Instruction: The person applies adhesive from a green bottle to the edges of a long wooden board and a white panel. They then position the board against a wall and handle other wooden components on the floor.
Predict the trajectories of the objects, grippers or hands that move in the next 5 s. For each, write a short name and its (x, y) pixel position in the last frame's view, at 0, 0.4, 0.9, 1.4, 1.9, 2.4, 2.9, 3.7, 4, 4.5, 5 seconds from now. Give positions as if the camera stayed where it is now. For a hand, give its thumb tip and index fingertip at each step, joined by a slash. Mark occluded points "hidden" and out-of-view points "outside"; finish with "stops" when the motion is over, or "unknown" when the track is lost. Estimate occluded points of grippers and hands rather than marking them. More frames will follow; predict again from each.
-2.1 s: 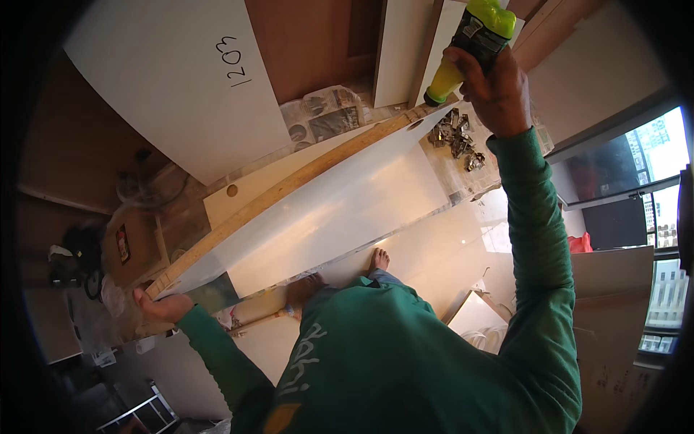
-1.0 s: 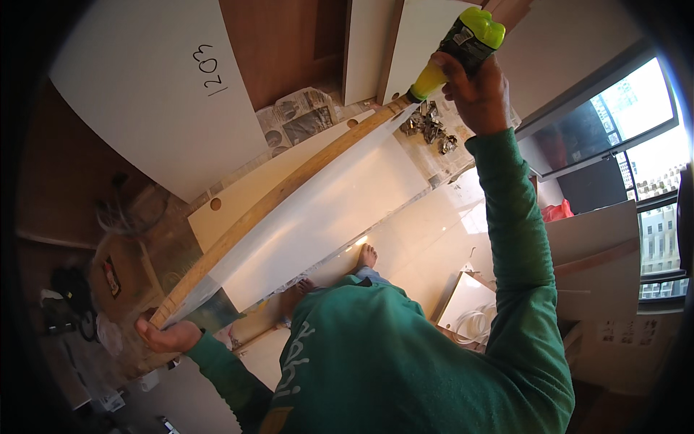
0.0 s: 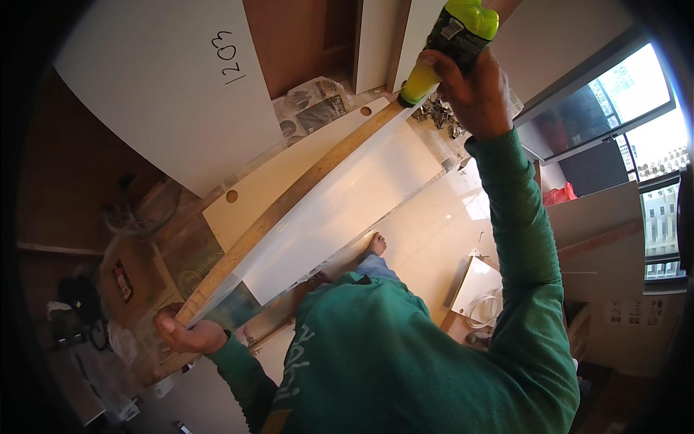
green plastic glue bottle: (450, 46) (440, 49) (391, 57) (382, 58) (369, 57) (334, 69) (338, 61) (271, 110) (300, 76) (304, 87) (209, 142)
long white panel with wooden edges: (304, 197) (299, 203) (287, 206) (285, 197) (278, 200) (263, 218) (256, 225) (251, 230) (245, 233) (233, 244) (233, 247)
left hand: (161, 323)/(176, 312) (164, 323)/(180, 315) (163, 334)/(175, 312) (156, 326)/(173, 305) (156, 329)/(172, 307) (162, 332)/(177, 305) (163, 331)/(179, 304) (168, 339)/(178, 301) (176, 334)/(179, 296) (177, 318)/(174, 294) (217, 289)/(175, 291)
right hand: (424, 60)/(441, 46) (408, 69)/(428, 48) (354, 86)/(381, 52) (350, 88)/(377, 55) (337, 90)/(362, 59) (307, 109)/(323, 75) (310, 100)/(334, 69) (244, 163)/(265, 120) (279, 109)/(294, 82) (290, 115)/(294, 97) (210, 175)/(214, 154)

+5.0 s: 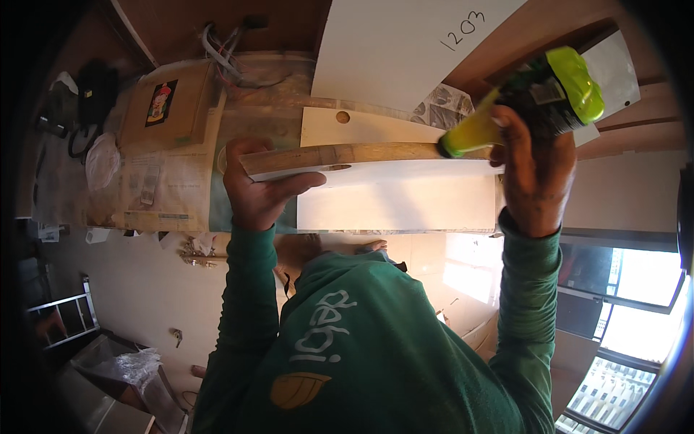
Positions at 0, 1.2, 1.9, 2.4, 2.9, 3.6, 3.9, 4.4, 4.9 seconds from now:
green plastic glue bottle: (527, 102) (534, 121) (470, 76) (535, 113) (480, 94) (408, 47) (411, 50) (265, 27) (247, 24)
left hand: (318, 181)/(263, 146) (321, 179)/(267, 142) (329, 176)/(272, 136) (328, 173)/(271, 134) (329, 177)/(274, 139) (329, 176)/(273, 136) (331, 171)/(275, 130) (337, 168)/(282, 119) (334, 166)/(280, 121)
right hand: (503, 113)/(507, 104) (516, 129)/(513, 117) (436, 101)/(443, 80) (521, 113)/(526, 102) (461, 106)/(457, 92) (371, 87)/(374, 69) (388, 77)/(398, 52) (245, 84)/(253, 56) (229, 86)/(237, 54)

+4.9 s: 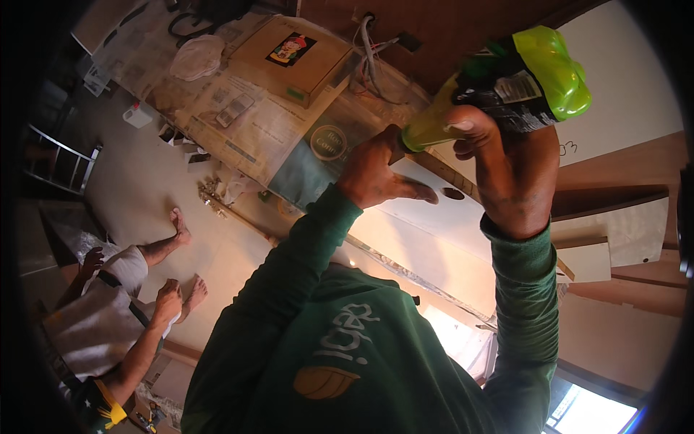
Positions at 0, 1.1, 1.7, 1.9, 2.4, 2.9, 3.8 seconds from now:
green plastic glue bottle: (499, 89) (539, 126) (559, 355) (578, 349) (597, 294) (594, 295) (522, 279)
long white panel with wooden edges: (461, 215) (462, 220) (460, 234) (457, 232) (449, 224) (441, 221) (452, 225)
left hand: (432, 203)/(409, 142) (421, 199)/(406, 147) (363, 184)/(351, 141) (357, 170)/(342, 130) (355, 165)/(331, 128) (343, 166)/(322, 133) (311, 150)/(323, 167)
right hand: (463, 113)/(471, 94) (498, 139)/(510, 122) (566, 366)/(562, 353) (583, 348)/(578, 344) (591, 290)/(598, 290) (594, 291)/(591, 289) (527, 285)/(525, 272)

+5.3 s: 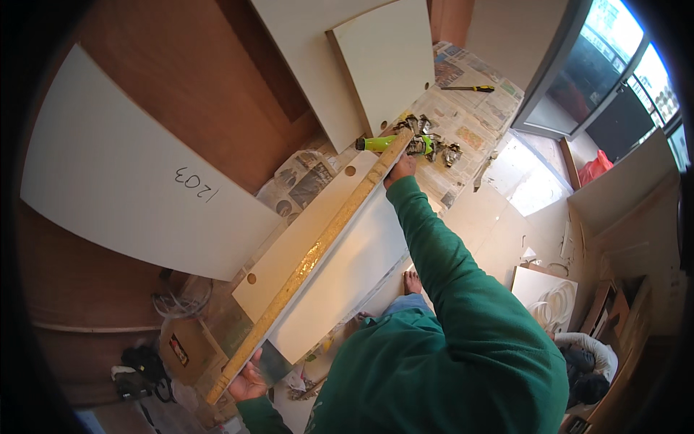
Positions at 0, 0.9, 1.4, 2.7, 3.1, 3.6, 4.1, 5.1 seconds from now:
green plastic glue bottle: (395, 143) (572, 265) (540, 341) (561, 291) (582, 263) (588, 247) (588, 241) (593, 247)
long white panel with wooden edges: (320, 260) (506, 213) (595, 193) (518, 187) (529, 188) (530, 185) (518, 185) (516, 191)
left hand: (223, 362)/(243, 348) (381, 52)/(401, 66) (624, 108)/(610, 112) (514, 176)/(514, 175) (523, 181)/(524, 180) (523, 186)/(523, 182) (518, 189)/(520, 184) (526, 189)/(524, 191)
right hand: (393, 142)/(392, 147) (574, 281)/(569, 263) (543, 348)/(541, 338) (570, 296)/(560, 291) (590, 263)/(580, 263) (593, 246)/(586, 245) (594, 240)/(587, 240) (600, 244)/(592, 245)

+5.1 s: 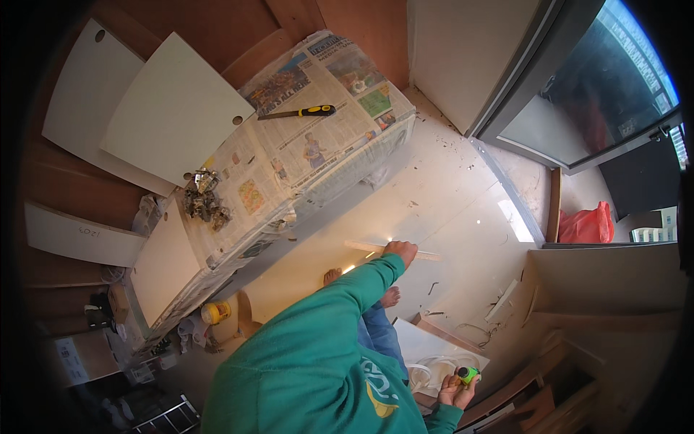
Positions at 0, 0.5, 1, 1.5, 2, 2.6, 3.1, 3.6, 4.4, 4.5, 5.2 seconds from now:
green plastic glue bottle: (467, 374) (483, 352) (496, 324) (473, 355) (437, 388) (352, 395) (327, 375) (346, 354) (361, 321) (359, 318) (361, 308)
long white panel with wooden edges: (390, 251) (391, 257) (413, 264) (401, 274) (412, 296) (449, 331) (454, 366) (471, 379) (459, 371) stops
left hand: (407, 253)/(408, 253) (387, 265)/(386, 250) (337, 285)/(332, 262) (343, 277)/(339, 262) (387, 285)/(396, 273) (449, 320)/(460, 318) (476, 354)/(485, 356) (493, 368)/(495, 375) (482, 368)/(480, 377) (480, 371)/(476, 379) (472, 375)/(467, 382)
right hand: (481, 376)/(470, 371) (497, 355)/(486, 349) (509, 327)/(496, 319) (487, 359)/(475, 350) (447, 395)/(438, 384) (353, 407)/(356, 393) (321, 385)/(330, 371) (336, 363)/(349, 351) (348, 327)/(361, 321) (345, 322)/(360, 318) (347, 311)/(362, 308)

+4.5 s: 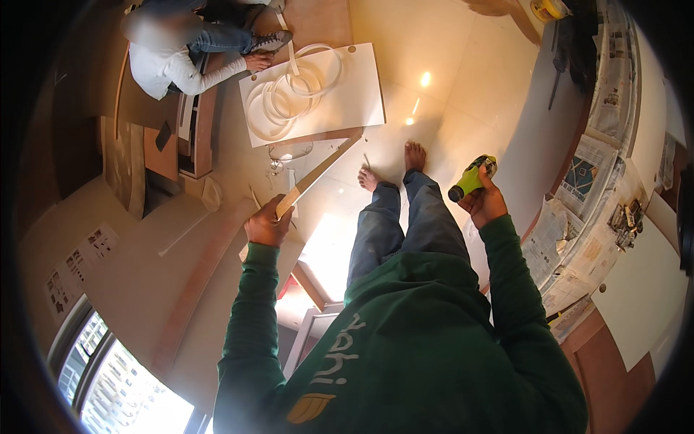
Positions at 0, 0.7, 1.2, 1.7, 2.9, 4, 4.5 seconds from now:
green plastic glue bottle: (473, 177) (476, 189) (478, 187) (484, 184) (443, 160) (394, 232) (382, 244)
long white panel with wooden edges: (310, 181) (302, 174) (304, 168) (310, 172) (301, 159) (328, 163) (314, 170)
left hand: (291, 209)/(284, 196) (291, 192)/(285, 177) (289, 184)/(287, 170) (299, 183)/(298, 168) (297, 173)/(294, 158) (303, 180)/(294, 163) (315, 183)/(310, 167)
right hand: (487, 168)/(469, 172) (490, 181)/(472, 184) (494, 179)/(475, 181) (497, 176)/(479, 179) (456, 161)/(439, 153) (403, 236)/(391, 229) (397, 242)/(379, 241)

